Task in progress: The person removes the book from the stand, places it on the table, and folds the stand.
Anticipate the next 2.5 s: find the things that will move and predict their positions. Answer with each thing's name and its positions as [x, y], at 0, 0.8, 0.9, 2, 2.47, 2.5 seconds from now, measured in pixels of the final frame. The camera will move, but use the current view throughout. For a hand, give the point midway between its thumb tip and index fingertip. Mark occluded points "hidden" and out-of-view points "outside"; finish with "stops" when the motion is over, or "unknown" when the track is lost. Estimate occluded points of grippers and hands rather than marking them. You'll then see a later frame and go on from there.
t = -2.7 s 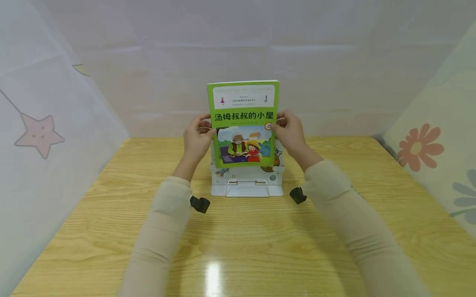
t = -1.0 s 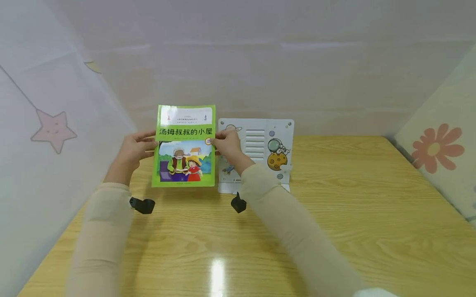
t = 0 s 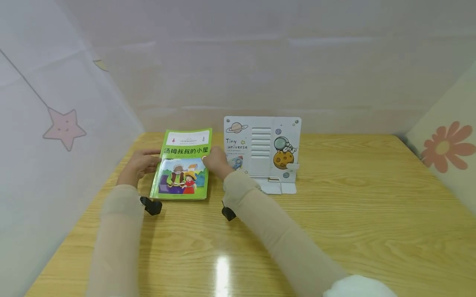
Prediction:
green children's book: [183, 163] [185, 173] stops
left hand: [164, 156] [168, 164] [168, 165] [164, 169] [163, 155] [163, 154]
right hand: [210, 158] [211, 171] [211, 173] [211, 169] [213, 149] [214, 148]

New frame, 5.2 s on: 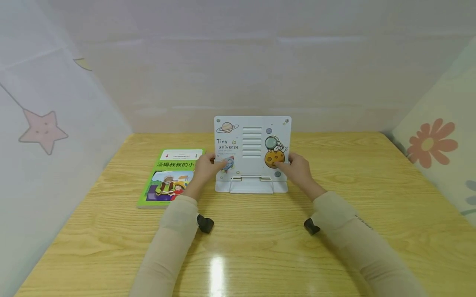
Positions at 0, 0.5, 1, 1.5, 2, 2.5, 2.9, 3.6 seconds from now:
white folding book stand: [252, 154] [252, 154] [251, 155] [250, 155] [247, 157] [245, 159] stops
left hand: [229, 161] [229, 161] [227, 166] [227, 171] [228, 176] [224, 179] [226, 181] [236, 187]
right hand: [284, 162] [286, 161] [286, 156] [285, 153] [282, 151] [277, 148] [275, 146] [270, 143]

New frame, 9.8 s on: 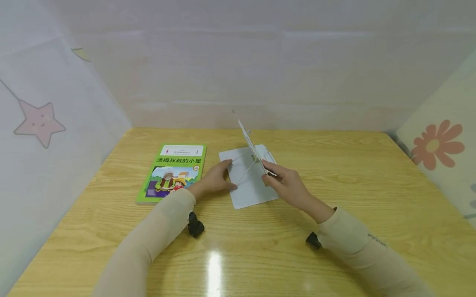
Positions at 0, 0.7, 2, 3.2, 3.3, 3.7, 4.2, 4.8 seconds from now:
white folding book stand: [254, 163] [260, 162] [263, 162] [262, 162] [262, 162] [260, 163] [256, 163] [249, 162]
left hand: [239, 174] [239, 173] [240, 174] [240, 174] [240, 174] [239, 173] [238, 163] [236, 139]
right hand: [268, 170] [281, 166] [288, 165] [286, 165] [285, 165] [279, 165] [272, 168] [264, 172]

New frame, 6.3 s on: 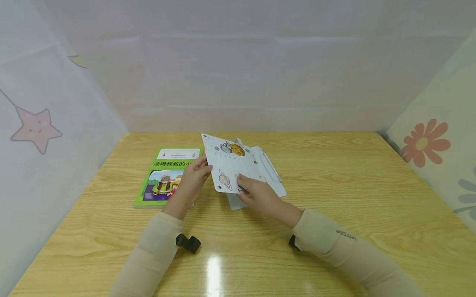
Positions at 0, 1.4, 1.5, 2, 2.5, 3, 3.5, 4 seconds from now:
left hand: [216, 159] [210, 177] [210, 178] [210, 182] stops
right hand: [241, 188] [235, 198] [235, 198] [236, 200] [237, 198] [271, 183] [281, 184] [279, 185]

